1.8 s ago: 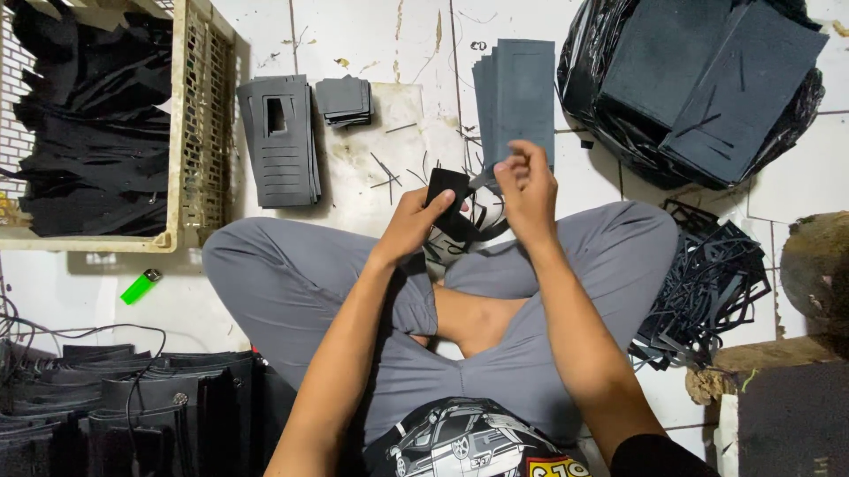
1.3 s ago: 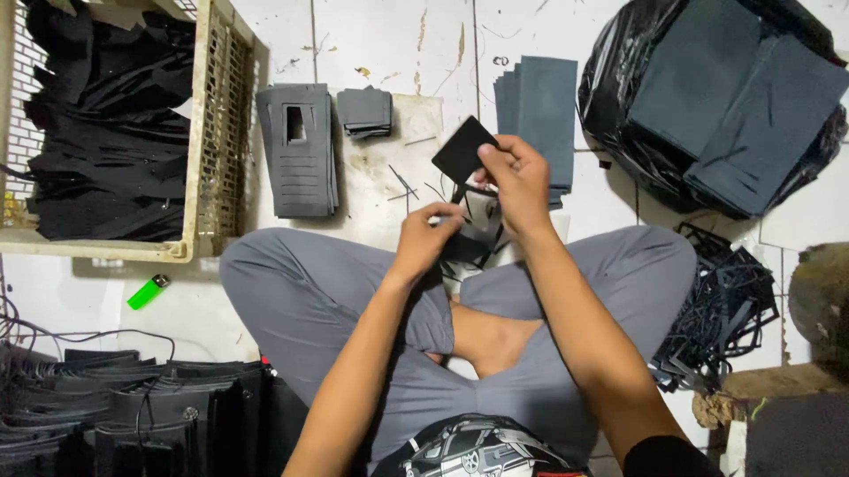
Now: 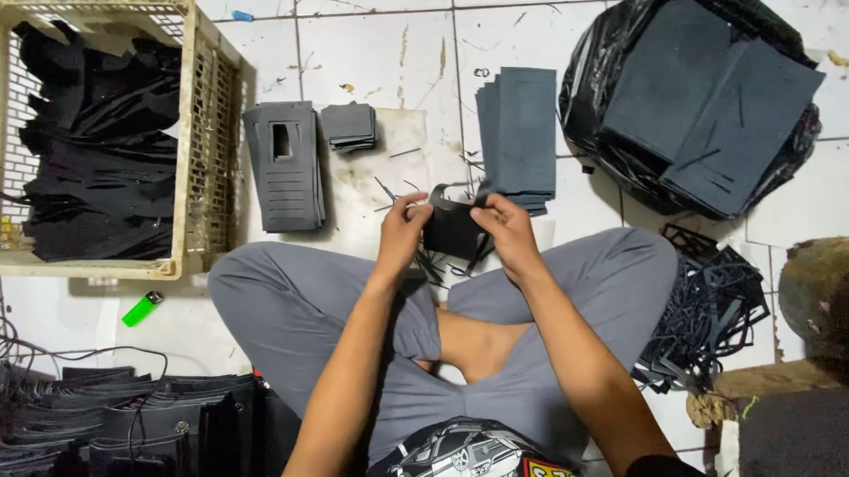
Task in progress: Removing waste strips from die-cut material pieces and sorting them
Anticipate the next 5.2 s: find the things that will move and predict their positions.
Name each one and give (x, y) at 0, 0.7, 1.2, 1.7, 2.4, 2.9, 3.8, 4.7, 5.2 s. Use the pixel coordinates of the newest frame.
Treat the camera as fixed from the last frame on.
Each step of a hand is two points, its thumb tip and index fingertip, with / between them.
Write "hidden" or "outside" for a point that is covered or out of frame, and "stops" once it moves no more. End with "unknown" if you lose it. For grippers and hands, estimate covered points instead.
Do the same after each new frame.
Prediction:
dark slotted die-cut panel: (454, 225) (448, 225) (428, 208) (447, 211) (454, 211) (449, 204) (453, 206) (435, 196) (441, 206)
left hand: (430, 208)/(425, 196) (428, 201)/(435, 205) (397, 192)/(407, 198) (422, 198)/(430, 205) (436, 196)/(442, 206) (439, 202)/(448, 209) (437, 204)/(442, 216) (430, 203)/(429, 206) (429, 198)/(431, 200)
right hand: (471, 210)/(470, 202) (462, 207)/(482, 192) (500, 185)/(499, 194) (452, 211)/(450, 211) (461, 201)/(458, 204) (455, 213)/(455, 205) (460, 210)/(461, 209) (447, 221)/(457, 202) (447, 219)/(447, 209)

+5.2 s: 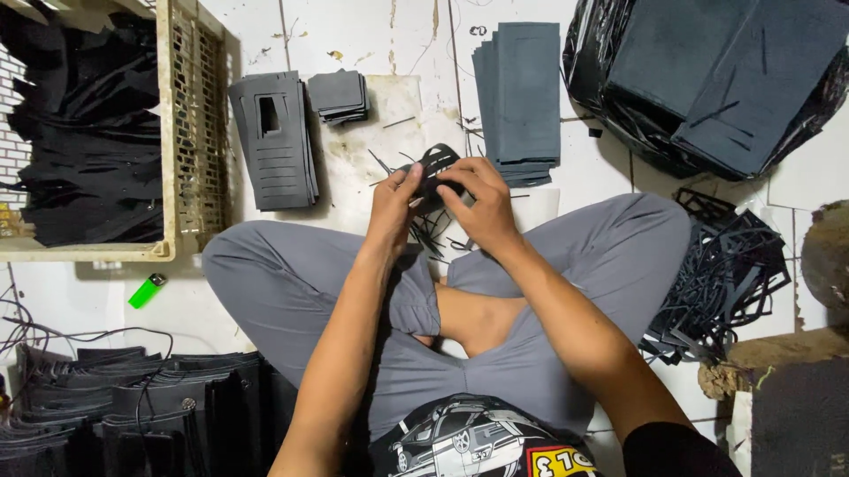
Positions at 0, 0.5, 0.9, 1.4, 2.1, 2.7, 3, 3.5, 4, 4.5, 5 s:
left hand: (420, 168)/(424, 169) (429, 182)/(423, 164) (423, 175)/(419, 173) (400, 164)/(399, 168) (420, 172)/(418, 171) (434, 179)/(425, 174) (428, 174)/(423, 172) (422, 171)/(421, 169) (404, 166)/(405, 167) (423, 169)/(416, 165) (440, 181)/(428, 168)
right hand: (438, 188)/(437, 177) (449, 175)/(448, 174) (457, 173)/(453, 174) (493, 157)/(496, 153) (437, 197)/(436, 192) (438, 193)/(438, 192) (442, 190)/(439, 186) (438, 182)/(440, 173) (487, 161)/(480, 161) (443, 183)/(441, 187) (441, 189)/(449, 192)

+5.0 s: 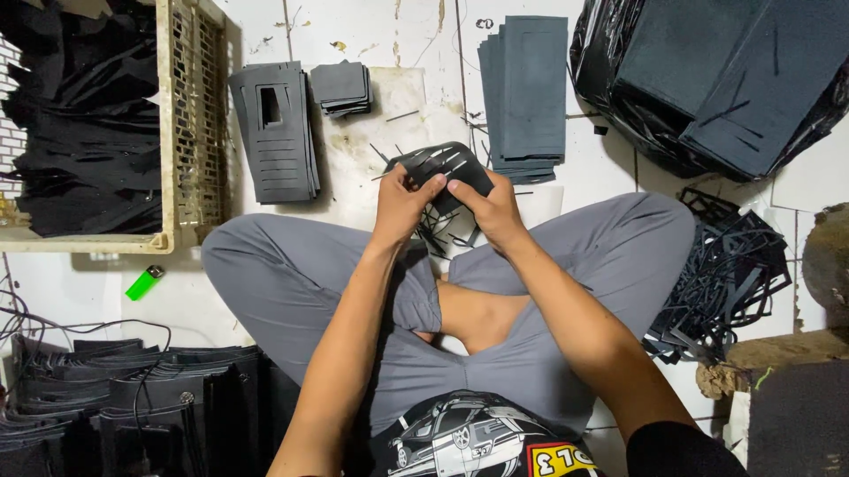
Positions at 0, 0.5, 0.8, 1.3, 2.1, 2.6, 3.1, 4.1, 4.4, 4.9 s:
dark slotted die-cut panel: (442, 167) (438, 169) (422, 172) (434, 164) (419, 160) (430, 159) (433, 165) (417, 163) (418, 162) (407, 164)
left hand: (445, 177)/(433, 163) (445, 182)/(432, 164) (437, 171)/(425, 161) (430, 167)/(427, 162) (403, 159)/(400, 157) (443, 171)/(430, 167) (439, 175)/(438, 163) (432, 166)/(429, 171) (432, 168)/(431, 176) (432, 172)/(431, 187)
right hand: (447, 185)/(454, 188) (450, 178)/(452, 179) (439, 200)/(439, 199) (451, 181)/(464, 152) (504, 157)/(501, 155) (448, 185)/(450, 184) (451, 184)/(451, 184) (442, 185)/(449, 161) (440, 185)/(443, 183) (457, 176)/(456, 186)

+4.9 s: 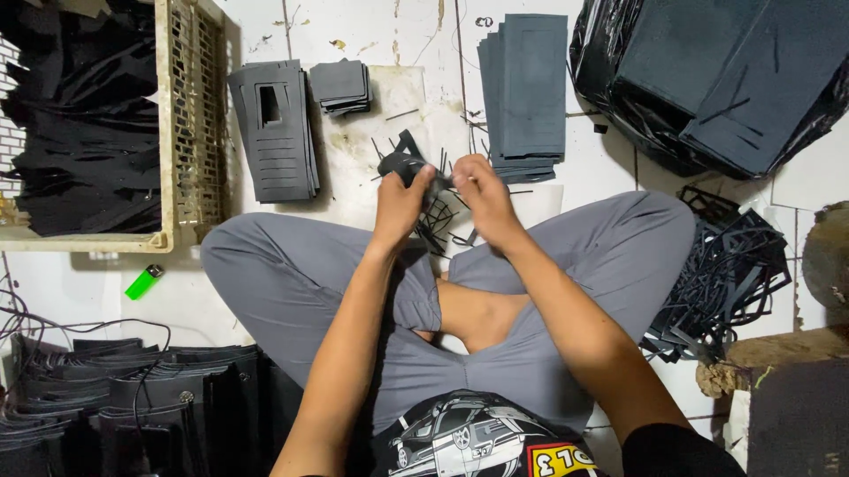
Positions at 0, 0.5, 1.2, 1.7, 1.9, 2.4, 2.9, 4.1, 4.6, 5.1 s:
dark slotted die-cut panel: (407, 163) (435, 165) (468, 193) (430, 149) (345, 133) (274, 133) stops
left hand: (432, 170)/(432, 186) (427, 167)/(427, 190) (453, 231)/(441, 238) (373, 195)/(377, 179) (285, 196)/(284, 189) (211, 181)/(186, 169) (385, 162)/(384, 143) (470, 157)/(480, 154) stops
right hand: (457, 175)/(457, 184) (501, 152)/(489, 151) (495, 148)/(482, 143) (471, 104)/(467, 97) (366, 67)/(361, 69) (294, 67)/(296, 53) (506, 141)/(508, 139) (536, 136)/(565, 127) (534, 138)/(565, 126) (534, 137)/(567, 120)

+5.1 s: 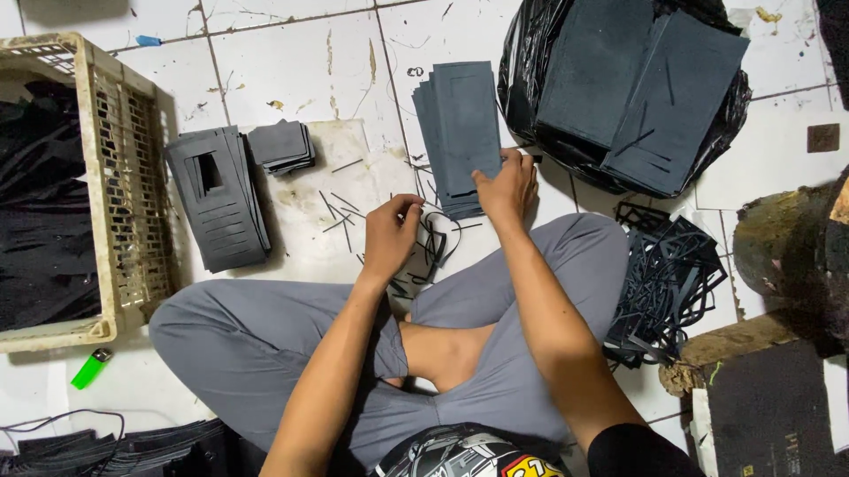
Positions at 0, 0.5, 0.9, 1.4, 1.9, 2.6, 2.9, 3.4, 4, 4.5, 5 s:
dark slotted die-cut panel: (468, 127) (468, 126) (396, 189) (383, 221) (383, 225) (389, 230) (388, 226) (359, 244) (365, 227) (407, 250) (410, 266)
small dark rectangular cutout: hidden hidden (412, 177) (416, 184) (426, 216) (416, 198) (442, 170) (314, 162) (277, 138) stops
left hand: (412, 208)/(422, 205) (414, 208)/(423, 205) (365, 178)/(385, 170) (380, 213)/(387, 190) (375, 224)/(382, 217) (394, 235)/(392, 228) (391, 230)/(388, 226) (340, 234)/(345, 233) (325, 218)/(347, 214) (362, 215)/(362, 212) (395, 230)/(402, 237)
right hand: (476, 175)/(503, 157) (480, 170)/(496, 156) (401, 232)/(391, 217) (429, 186)/(429, 185) (431, 188)/(431, 179) (412, 197)/(418, 192) (449, 166)/(445, 170) (323, 164)/(320, 148) (380, 181)/(380, 200) (415, 260)/(416, 261) (414, 253)/(421, 266)

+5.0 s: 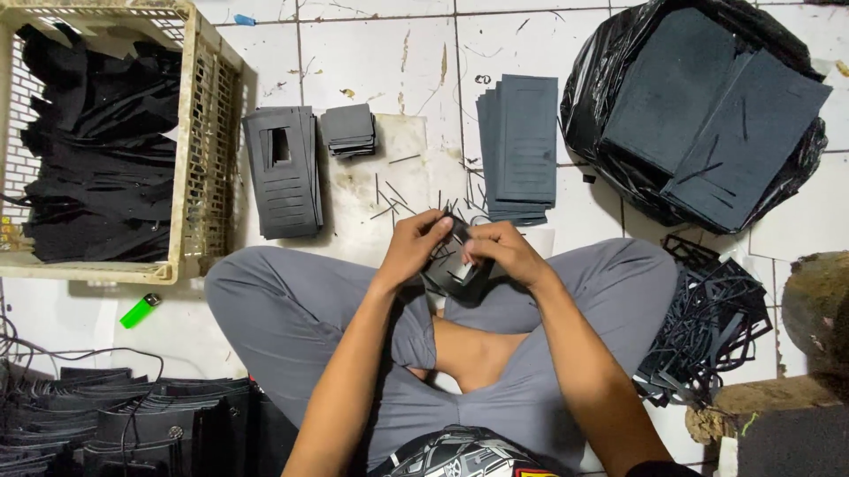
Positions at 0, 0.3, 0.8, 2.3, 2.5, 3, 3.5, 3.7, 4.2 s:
dark slotted die-cut panel: (455, 261) (460, 266) (458, 264) (466, 222) (424, 203) (398, 191) (448, 212) (462, 216) (450, 218)
left hand: (449, 223)/(454, 231) (433, 209)/(442, 235) (435, 210)/(439, 219) (461, 231)/(448, 243) (437, 207)/(430, 210) (412, 200)/(398, 195) (451, 229)/(449, 222) (448, 227)/(444, 227) (421, 207)/(434, 212)
right hand: (467, 247)/(470, 261) (453, 241)/(457, 244) (454, 234)/(457, 243) (493, 185)/(483, 178) (457, 222)/(453, 216) (466, 237)/(455, 213) (491, 193)/(455, 197) (470, 208)/(468, 197) (463, 210)/(476, 181)

